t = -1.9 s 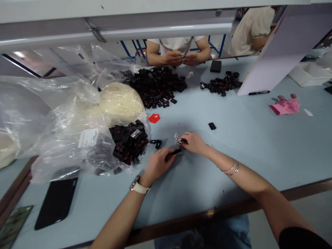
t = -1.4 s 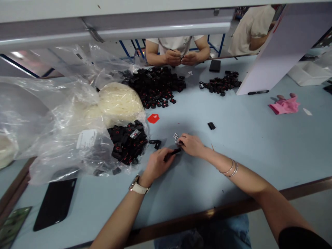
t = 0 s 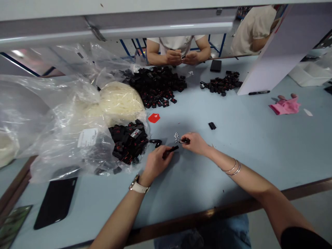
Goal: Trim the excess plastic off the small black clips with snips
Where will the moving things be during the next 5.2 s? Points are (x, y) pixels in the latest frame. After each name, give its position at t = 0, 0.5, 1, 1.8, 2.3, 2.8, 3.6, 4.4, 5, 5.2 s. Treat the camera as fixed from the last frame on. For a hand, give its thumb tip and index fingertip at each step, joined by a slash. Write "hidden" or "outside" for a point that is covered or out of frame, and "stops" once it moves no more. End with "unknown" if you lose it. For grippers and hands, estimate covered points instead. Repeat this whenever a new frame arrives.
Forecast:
small metal snips: (185, 141) (183, 144) (182, 147) (180, 152) (182, 151) (181, 151) (181, 149) (178, 153) (188, 143) (187, 145)
right hand: (183, 144)/(180, 142) (178, 145)/(176, 145) (179, 149)/(175, 149) (176, 152)/(173, 152) (178, 151)/(173, 150) (178, 151)/(172, 149) (177, 150)/(174, 146) (176, 152)/(172, 149) (187, 137)/(181, 146) (185, 139)/(180, 147)

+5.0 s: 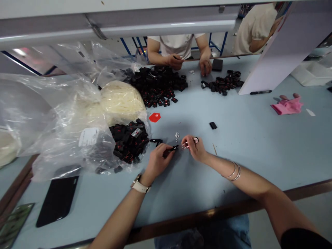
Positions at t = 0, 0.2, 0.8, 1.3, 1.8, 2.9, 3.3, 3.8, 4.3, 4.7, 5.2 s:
small metal snips: (189, 143) (188, 145) (186, 146) (185, 145) (183, 147) (186, 146) (184, 145) (183, 149) (186, 147) (188, 144) (190, 140)
right hand: (188, 136)/(182, 145) (185, 138)/(181, 147) (183, 140)/(180, 148) (182, 141)/(180, 148) (178, 143)/(178, 149) (184, 141)/(180, 148) (180, 141)/(180, 148) (176, 146)/(178, 150) (182, 141)/(180, 149) (184, 138)/(183, 146) (191, 130)/(187, 140)

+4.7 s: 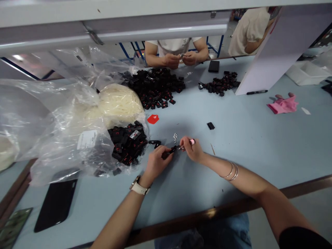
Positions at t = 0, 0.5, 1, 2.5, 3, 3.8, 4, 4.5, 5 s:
small metal snips: (186, 145) (188, 140) (190, 139) (197, 126) (179, 149) (186, 138) (181, 142) (179, 145) (180, 145)
small black plastic clip: (173, 149) (174, 150) (164, 146) (163, 143) stops
small black plastic clip: (211, 126) (211, 126) (211, 126) (195, 123) (173, 159) (174, 152) stops
left hand: (171, 153)/(170, 153) (175, 156)/(177, 154) (165, 150)/(165, 144) (172, 153)/(171, 150) (181, 163)/(174, 158) (172, 154)/(175, 151) stops
right hand: (182, 138)/(181, 147) (188, 131)/(186, 140) (188, 130)/(186, 140) (192, 123)/(193, 129) (171, 149)/(177, 152) (184, 138)/(180, 136) (180, 142)/(174, 140) (179, 144)/(176, 145) (179, 144)/(177, 144)

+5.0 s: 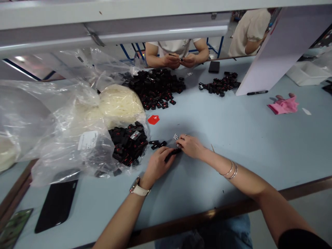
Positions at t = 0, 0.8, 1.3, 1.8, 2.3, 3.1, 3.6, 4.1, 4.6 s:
right hand: (179, 145)/(177, 145) (181, 144)/(178, 145) (185, 142)/(180, 141) (181, 148)/(177, 148) (179, 149)/(172, 150) (177, 152)/(173, 149) (177, 151)/(173, 149) (180, 148)/(174, 145) (181, 145)/(178, 146)

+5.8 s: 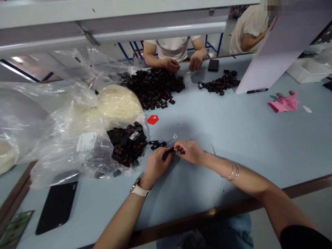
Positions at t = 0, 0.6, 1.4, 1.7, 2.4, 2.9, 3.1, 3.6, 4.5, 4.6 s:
small metal snips: (180, 151) (179, 153) (189, 143) (185, 149) (184, 149) (183, 150) (182, 149) (183, 152) (184, 148) (184, 147)
right hand: (177, 150)/(174, 149) (176, 150)/(173, 151) (184, 141)/(178, 142) (183, 143)/(180, 152) (181, 145)/(179, 152) (177, 146)/(177, 153) (176, 146)/(177, 152) (178, 147)/(177, 153) (180, 142)/(178, 150) (180, 141)/(178, 149)

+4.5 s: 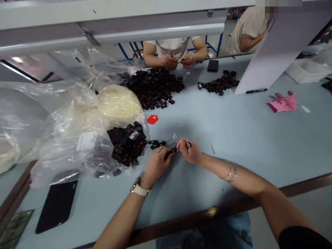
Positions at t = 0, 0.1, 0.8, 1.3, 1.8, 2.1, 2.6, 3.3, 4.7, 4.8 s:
small metal snips: (183, 147) (183, 147) (181, 152) (184, 149) (188, 142) (188, 141) (188, 141) (206, 114) (213, 103) (210, 109)
small black plastic clip: (173, 150) (173, 150) (171, 152) (173, 150) (173, 152) (168, 148) (158, 139) stops
left hand: (173, 153)/(172, 154) (173, 152)/(172, 154) (172, 152)/(172, 155) (173, 153)/(172, 154) (174, 154)/(171, 156) (169, 150)/(164, 149) (162, 147)/(165, 143) (168, 150)/(170, 145) stops
right hand: (179, 141)/(177, 149) (179, 141)/(177, 149) (175, 147)/(176, 152) (180, 144)/(178, 151) (188, 134)/(183, 144) (188, 133)/(183, 143) (186, 133)/(182, 142) (204, 117)/(201, 114) (211, 109)/(209, 103) (208, 117)/(206, 110)

